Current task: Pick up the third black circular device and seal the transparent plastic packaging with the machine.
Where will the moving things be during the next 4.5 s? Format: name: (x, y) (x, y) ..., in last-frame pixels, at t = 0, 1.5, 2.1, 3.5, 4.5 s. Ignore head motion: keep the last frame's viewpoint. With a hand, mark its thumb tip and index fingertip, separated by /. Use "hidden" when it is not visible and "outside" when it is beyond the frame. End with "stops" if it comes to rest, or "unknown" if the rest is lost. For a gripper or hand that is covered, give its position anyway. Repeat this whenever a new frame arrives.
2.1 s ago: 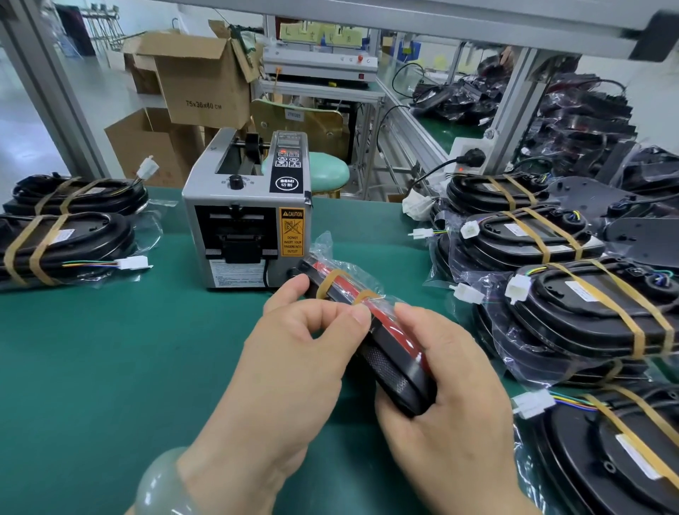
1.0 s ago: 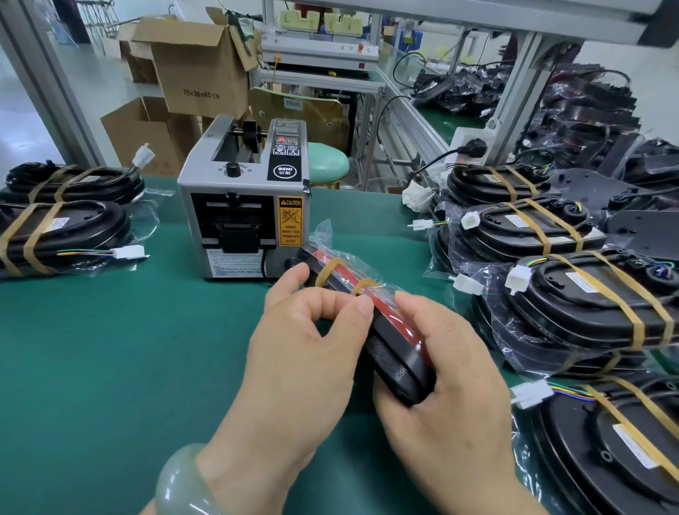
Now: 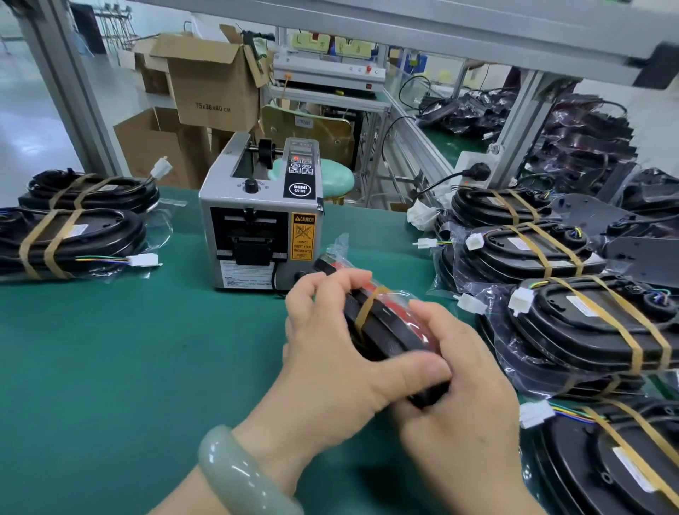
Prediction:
black oval lamp with rubber bands and plastic wrap: (384, 327) (382, 287) (364, 294) (352, 318) (350, 320)
left hand: (446, 377)/(387, 273) (279, 264)/(276, 236) (249, 228)/(250, 235) (312, 294)/(322, 317) (316, 296)/(323, 314)
right hand: (394, 376)/(408, 296) (387, 327)/(367, 269) (363, 340)/(350, 257) (352, 373)/(336, 273) (350, 376)/(337, 274)

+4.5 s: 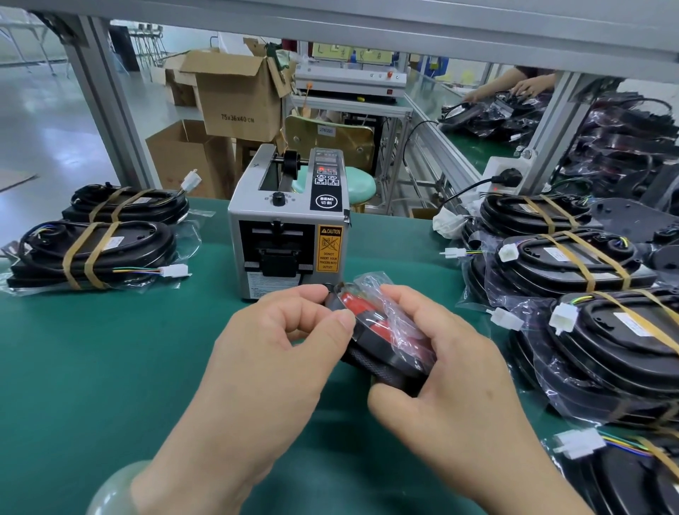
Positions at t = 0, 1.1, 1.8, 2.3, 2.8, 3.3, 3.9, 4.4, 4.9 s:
black oval lamp with rubber bands and plastic wrap: (382, 340) (362, 327) (360, 346) (355, 345) stops
left hand: (348, 315)/(354, 333) (399, 376)/(327, 253) (259, 283)/(272, 284) (276, 250)/(281, 255) (274, 242)/(276, 249) (250, 222)/(258, 241) (312, 311)/(328, 323) (310, 330)/(314, 353) (313, 322)/(316, 350)
right hand: (382, 398)/(367, 290) (363, 385)/(343, 292) (384, 383)/(380, 317) (355, 388)/(375, 312) (350, 391)/(378, 322) (345, 387)/(380, 322) (342, 389)/(375, 325) stops

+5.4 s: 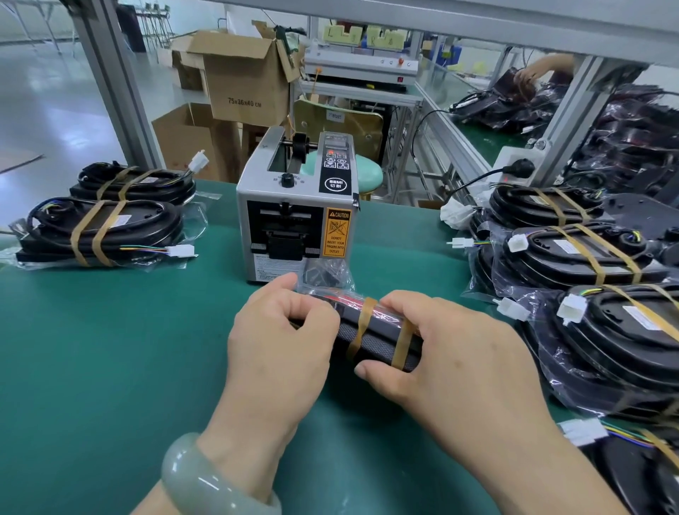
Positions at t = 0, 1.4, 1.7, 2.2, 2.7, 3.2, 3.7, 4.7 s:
black oval lamp with rubber bands and plastic wrap: (358, 328) (358, 326) (355, 327) (379, 334) (396, 330) (418, 333) (418, 339) (413, 340)
left hand: (318, 306)/(335, 307) (333, 292)/(338, 325) (330, 290)/(306, 275) (332, 278)/(323, 275) (284, 250)/(297, 243) (286, 223)/(284, 230) (284, 226)/(280, 231) (423, 333)/(431, 367)
right hand: (348, 371)/(383, 316) (347, 368)/(383, 314) (343, 368)/(381, 314) (376, 405)/(401, 271) (402, 389)/(435, 315) (407, 375)/(442, 315) (407, 381)/(439, 319) (395, 385)/(430, 324)

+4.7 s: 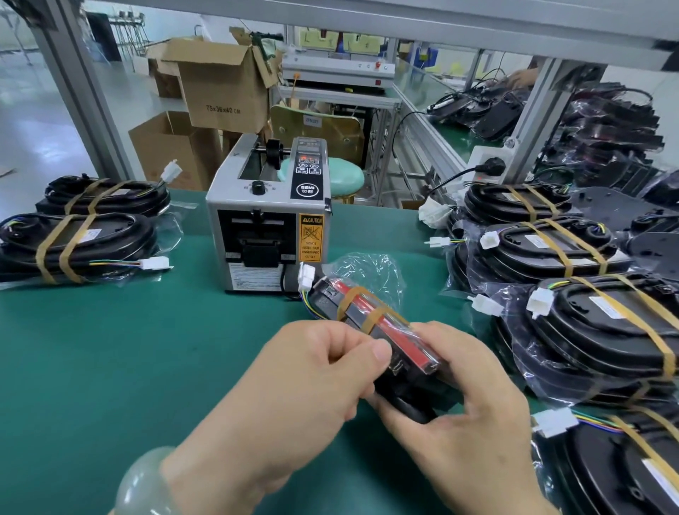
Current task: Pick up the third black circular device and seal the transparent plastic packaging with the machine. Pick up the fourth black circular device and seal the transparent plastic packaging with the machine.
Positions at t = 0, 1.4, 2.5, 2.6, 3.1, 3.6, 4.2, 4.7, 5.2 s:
black oval lamp with rubber bands and plastic wrap: (384, 342) (384, 343) (335, 329) (310, 328) outside outside outside outside outside
black oval lamp with rubber bands and plastic wrap: (617, 322) (617, 322) (617, 322) (617, 322) (617, 322) (617, 322) (617, 322) (617, 322) (671, 308)
left hand: (391, 336)/(397, 369) (429, 376)/(378, 350) (316, 384)/(329, 338) (293, 394)/(305, 338) outside/(15, 333) outside/(8, 288) (99, 378)/(81, 286) unknown
right hand: (370, 388)/(403, 325) (365, 384)/(407, 320) (442, 362)/(436, 283) (411, 359)/(421, 298) (450, 339)/(437, 338) (411, 364)/(404, 361) (397, 374)/(391, 377) unknown

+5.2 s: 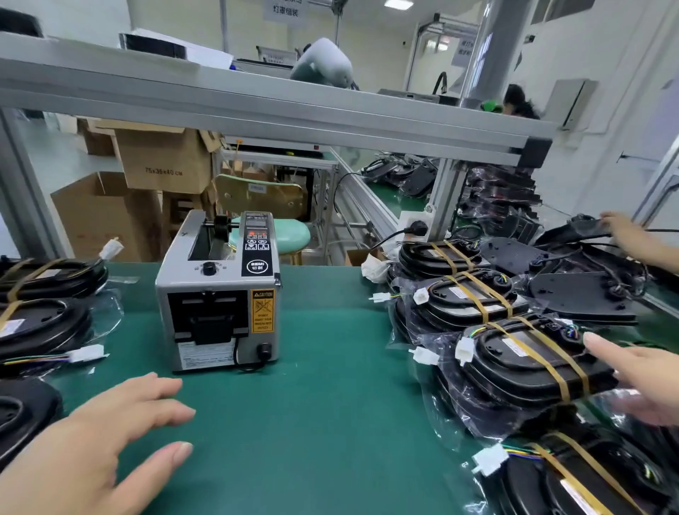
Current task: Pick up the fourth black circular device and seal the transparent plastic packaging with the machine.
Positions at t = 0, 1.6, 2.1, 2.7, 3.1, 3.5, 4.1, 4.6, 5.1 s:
black oval lamp with rubber bands and plastic wrap: (539, 357) (307, 391) (264, 389) (295, 380) (299, 384) (298, 390) (319, 377) stops
left hand: (179, 443)/(202, 397) (274, 465)/(301, 331) (235, 309)/(247, 324) (213, 319)/(211, 326) (211, 312)/(212, 316) (206, 317)/(204, 323) (256, 349)/(277, 356) (271, 346)/(293, 366) (277, 347)/(304, 364)
right hand: (611, 361)/(589, 373) (334, 404)/(351, 294) (279, 437)/(290, 308) (289, 415)/(300, 339) (294, 413)/(302, 341) (296, 419)/(299, 347) (310, 412)/(315, 346) (309, 410)/(318, 344) (314, 410)/(320, 343)

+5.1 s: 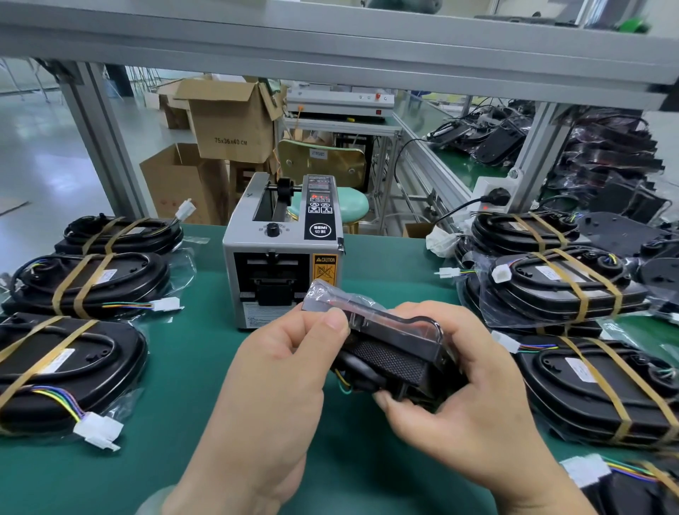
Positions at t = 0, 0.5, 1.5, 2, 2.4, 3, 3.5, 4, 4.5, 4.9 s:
black oval lamp with rubber bands and plastic wrap: (388, 353) (389, 352) (386, 353) (380, 354) (377, 353) (375, 365) stops
left hand: (342, 315)/(371, 337) (343, 313)/(370, 331) (364, 314)/(348, 328) (368, 310)/(357, 304) (308, 316)/(337, 316) (264, 270)/(264, 278) (267, 267)/(265, 274) (261, 269)/(264, 276) (321, 313)/(316, 336) (309, 322)/(328, 328)
right hand: (378, 387)/(390, 315) (377, 385)/(389, 315) (372, 384)/(389, 315) (371, 390)/(385, 320) (399, 408)/(391, 301) (387, 407)/(374, 335) (387, 409)/(372, 335) (386, 408)/(374, 338) stops

